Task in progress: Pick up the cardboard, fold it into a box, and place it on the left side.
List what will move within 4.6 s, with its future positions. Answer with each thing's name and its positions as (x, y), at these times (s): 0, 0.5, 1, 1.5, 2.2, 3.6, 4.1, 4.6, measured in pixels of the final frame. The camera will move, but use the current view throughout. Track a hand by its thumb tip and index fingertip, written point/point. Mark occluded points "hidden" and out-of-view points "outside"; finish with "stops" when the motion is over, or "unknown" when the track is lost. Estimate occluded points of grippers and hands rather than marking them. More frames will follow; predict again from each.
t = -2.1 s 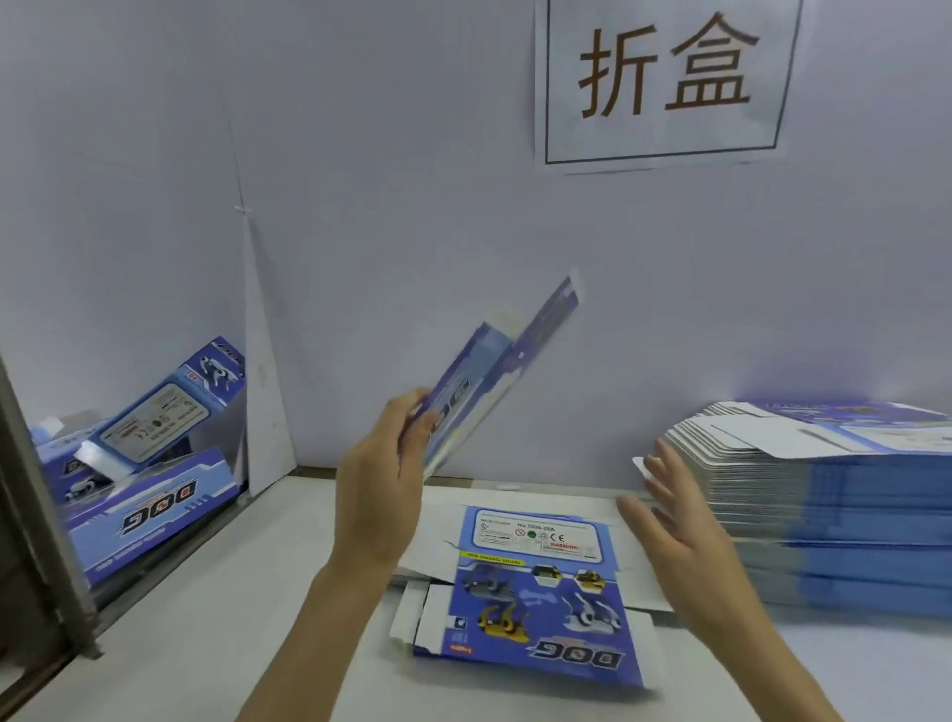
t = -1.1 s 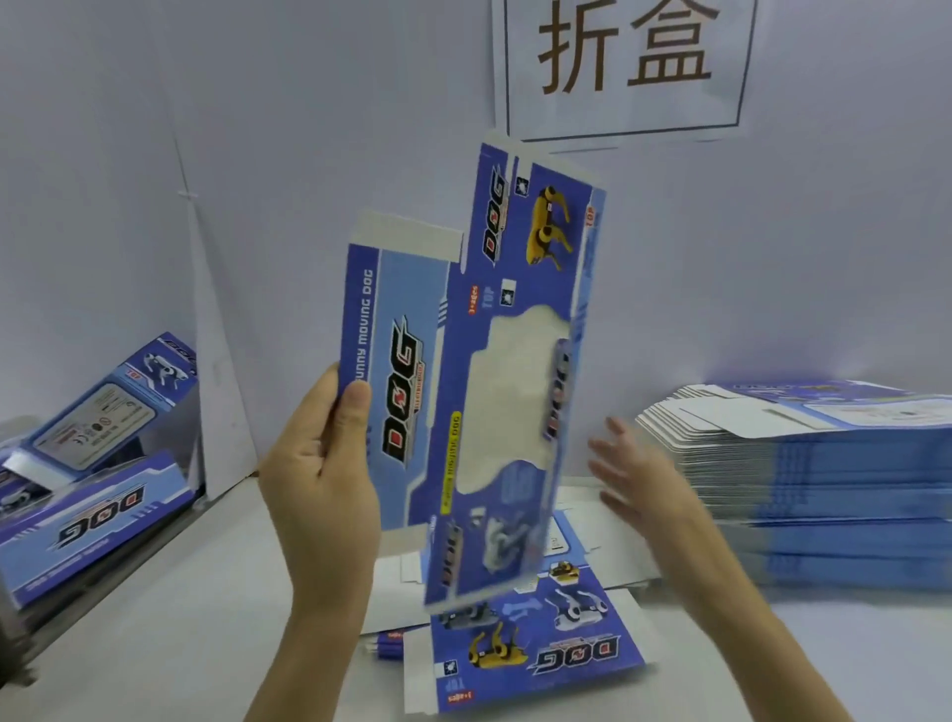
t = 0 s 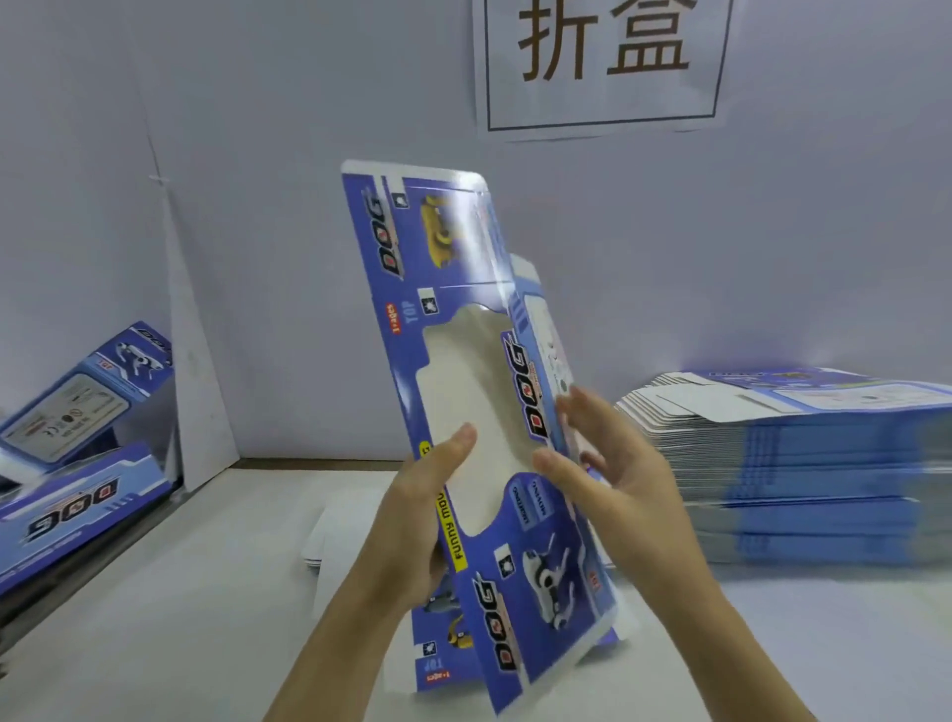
blue robot dog toy box: (483, 432) (533, 466) (521, 467) (570, 431) (528, 531) (550, 533) (547, 548) (543, 545)
left hand: (495, 437)/(512, 421) (479, 446)/(479, 437) (453, 441)/(457, 434) (518, 518)/(485, 431) (560, 502)/(530, 465) (479, 463)/(464, 348) (464, 467)/(438, 497) (451, 467)/(436, 496)
right hand: (541, 459)/(562, 382) (592, 457)/(601, 434) (596, 450)/(582, 430) (587, 452)/(555, 461) (578, 462)/(622, 335) (606, 432)/(641, 465) (612, 448)/(634, 487) (607, 441)/(619, 477)

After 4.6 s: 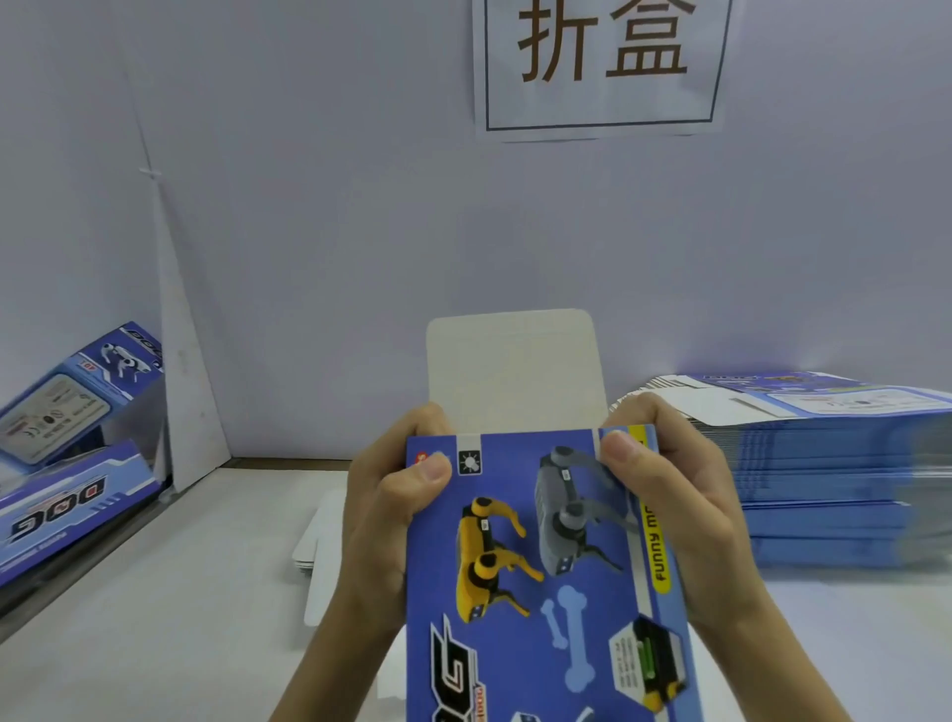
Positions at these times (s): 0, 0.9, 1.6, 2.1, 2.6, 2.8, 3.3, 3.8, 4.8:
blue robot dog toy box: (543, 551) (568, 435) (579, 446) (577, 463) (526, 430) (529, 432) (528, 431) (500, 463) (470, 464)
left hand: (451, 471)/(435, 500) (608, 573)/(418, 347) (609, 542)/(453, 362) (571, 526)/(503, 339) (548, 542)/(476, 327) (542, 546)/(471, 337) (545, 558)/(481, 339) (522, 570)/(507, 373) (572, 552)/(525, 368)
right hand: (608, 446)/(619, 481) (654, 420)/(673, 403) (672, 374)/(655, 386) (643, 437)/(660, 472) (681, 400)/(678, 409) (709, 375)/(721, 339) (738, 375)/(760, 289) (639, 410)/(609, 412) (585, 423)/(564, 354)

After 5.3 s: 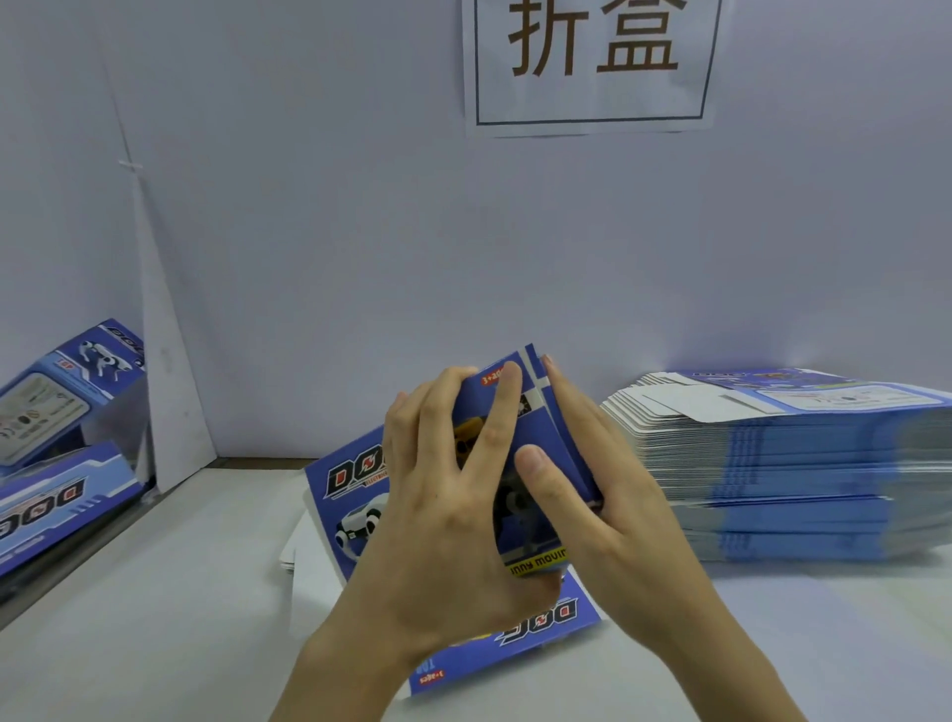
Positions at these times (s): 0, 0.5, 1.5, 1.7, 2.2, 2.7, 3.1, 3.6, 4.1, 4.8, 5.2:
blue robot dog toy box: (437, 459) (416, 456) (497, 412) (519, 371) (540, 511) (549, 537) (540, 535) (550, 544) (545, 539) (531, 535) (529, 530)

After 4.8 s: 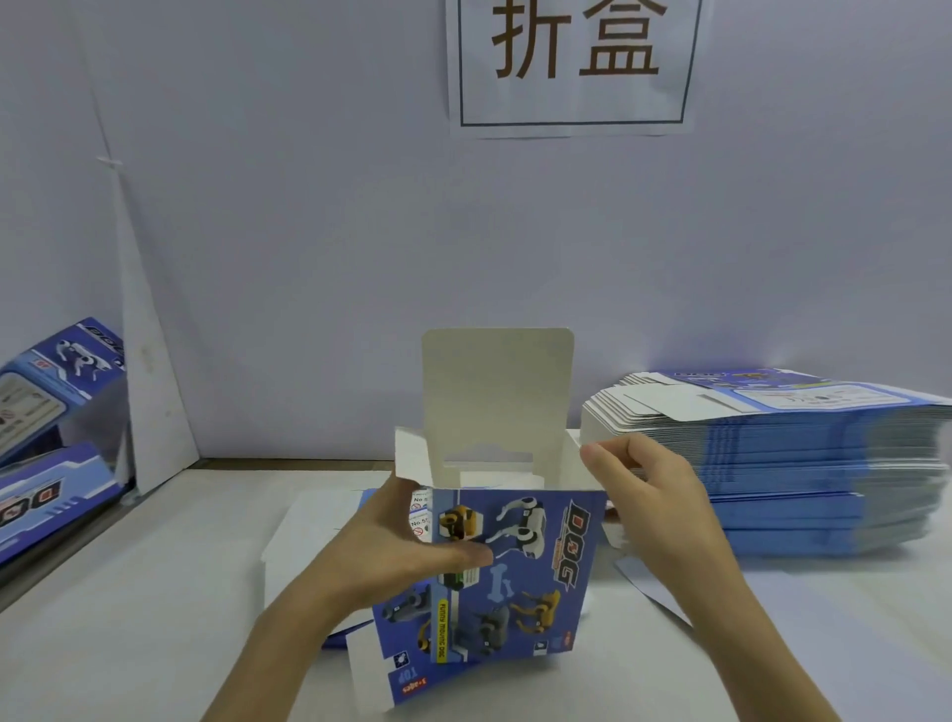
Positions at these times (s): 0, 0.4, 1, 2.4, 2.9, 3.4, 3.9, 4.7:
blue robot dog toy box: (509, 533) (505, 527) (530, 595) (536, 584) (535, 584) (524, 463) (513, 429) outside
left hand: (500, 545)/(462, 463) (471, 536)/(464, 489) (421, 568)/(418, 537) (481, 602)/(479, 521) (497, 605)/(481, 505) (493, 447)/(485, 419) (460, 511)/(464, 446) (337, 421)/(336, 406)
right hand: (585, 444)/(582, 450) (635, 405)/(656, 353) (616, 480)/(621, 496) (644, 427)/(613, 407) (594, 422)/(598, 384) (544, 463)/(559, 387) (534, 474)/(551, 398) (508, 504)/(503, 466)

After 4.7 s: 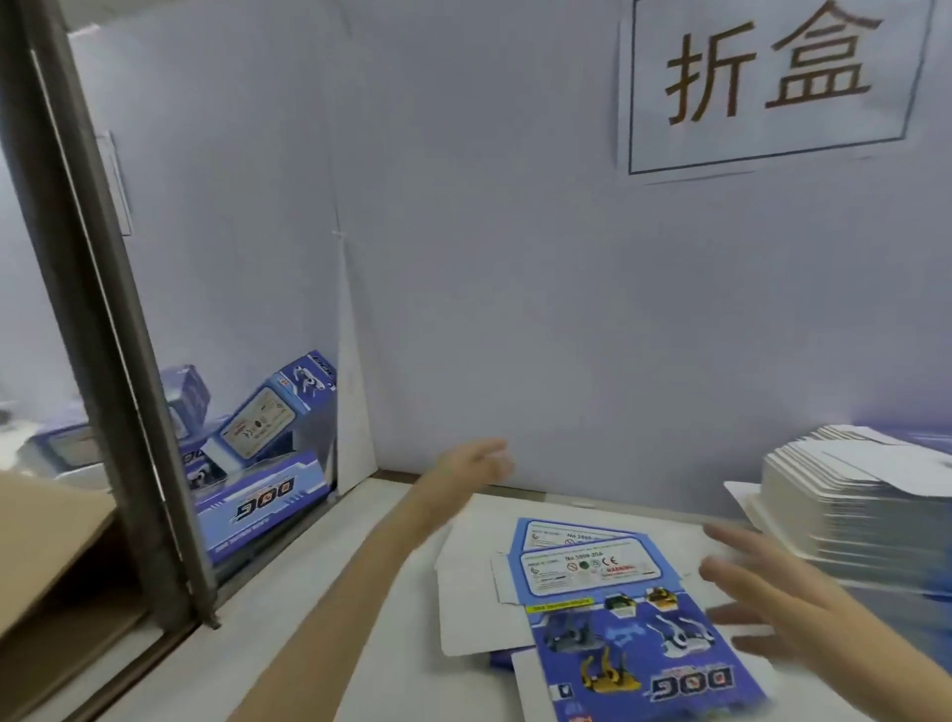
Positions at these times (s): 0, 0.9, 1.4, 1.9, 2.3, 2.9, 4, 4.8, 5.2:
blue robot dog toy box: (617, 625) (626, 550) (671, 446) (738, 493) (758, 502) (734, 469) (770, 471) (736, 478) (747, 473)
left hand: (513, 456)/(508, 440) (570, 536)/(586, 540) (549, 447)/(520, 384) (625, 484)/(570, 397) (751, 561)/(619, 415) (643, 475)/(659, 459) (655, 498)/(642, 459) (634, 465)/(608, 430) (634, 471)/(605, 432)
right hand: (701, 564)/(685, 521) (745, 549)/(735, 496) (729, 520)/(744, 454) (803, 490)/(809, 442) (760, 495)/(767, 430) (793, 495)/(787, 455) (864, 484)/(842, 430) (825, 473)/(792, 442) (831, 473)/(798, 439)

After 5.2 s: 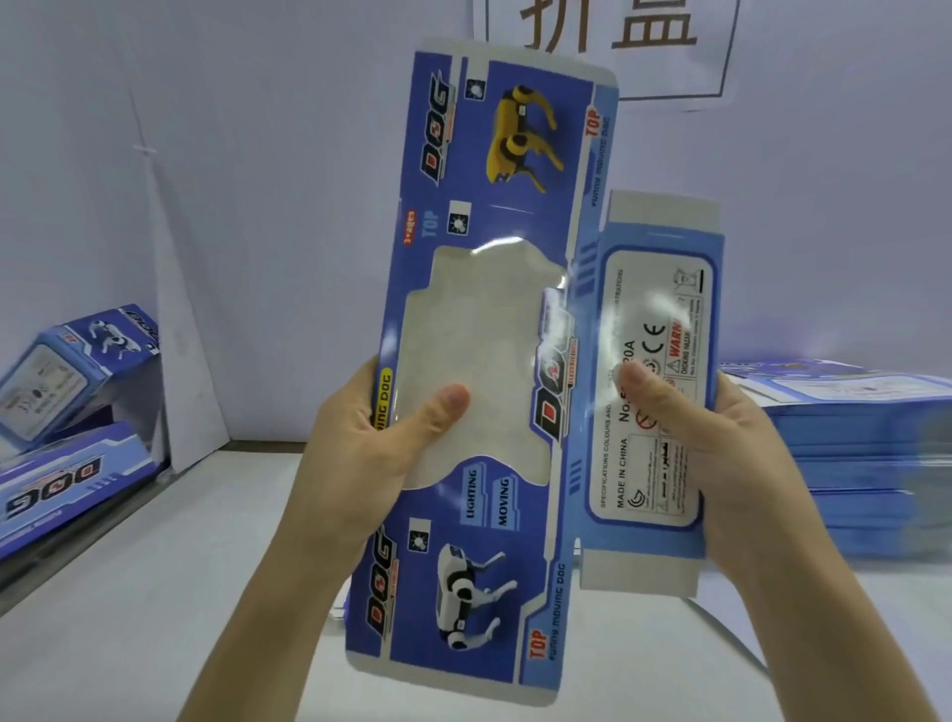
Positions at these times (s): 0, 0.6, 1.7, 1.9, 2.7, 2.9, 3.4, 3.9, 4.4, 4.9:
blue robot dog toy box: (535, 375) (542, 390) (460, 352) (475, 348) (481, 381) (518, 360) (492, 406) (484, 382) (506, 385) (532, 446)
left hand: (454, 397)/(436, 363) (494, 390)/(448, 326) (450, 383)/(452, 355) (463, 395)/(415, 336) (469, 418)/(460, 385) (474, 404)/(336, 310) (516, 461)/(462, 342) (473, 391)/(404, 347) (495, 409)/(425, 348) (476, 452)/(480, 401)
right hand: (633, 383)/(614, 358) (614, 376)/(608, 344) (554, 410)/(565, 341) (577, 410)/(553, 361) (524, 441)/(556, 351) (535, 451)/(592, 339) (572, 428)/(630, 308) (560, 400)/(563, 405) (592, 393)/(586, 412) (575, 420)/(578, 323)

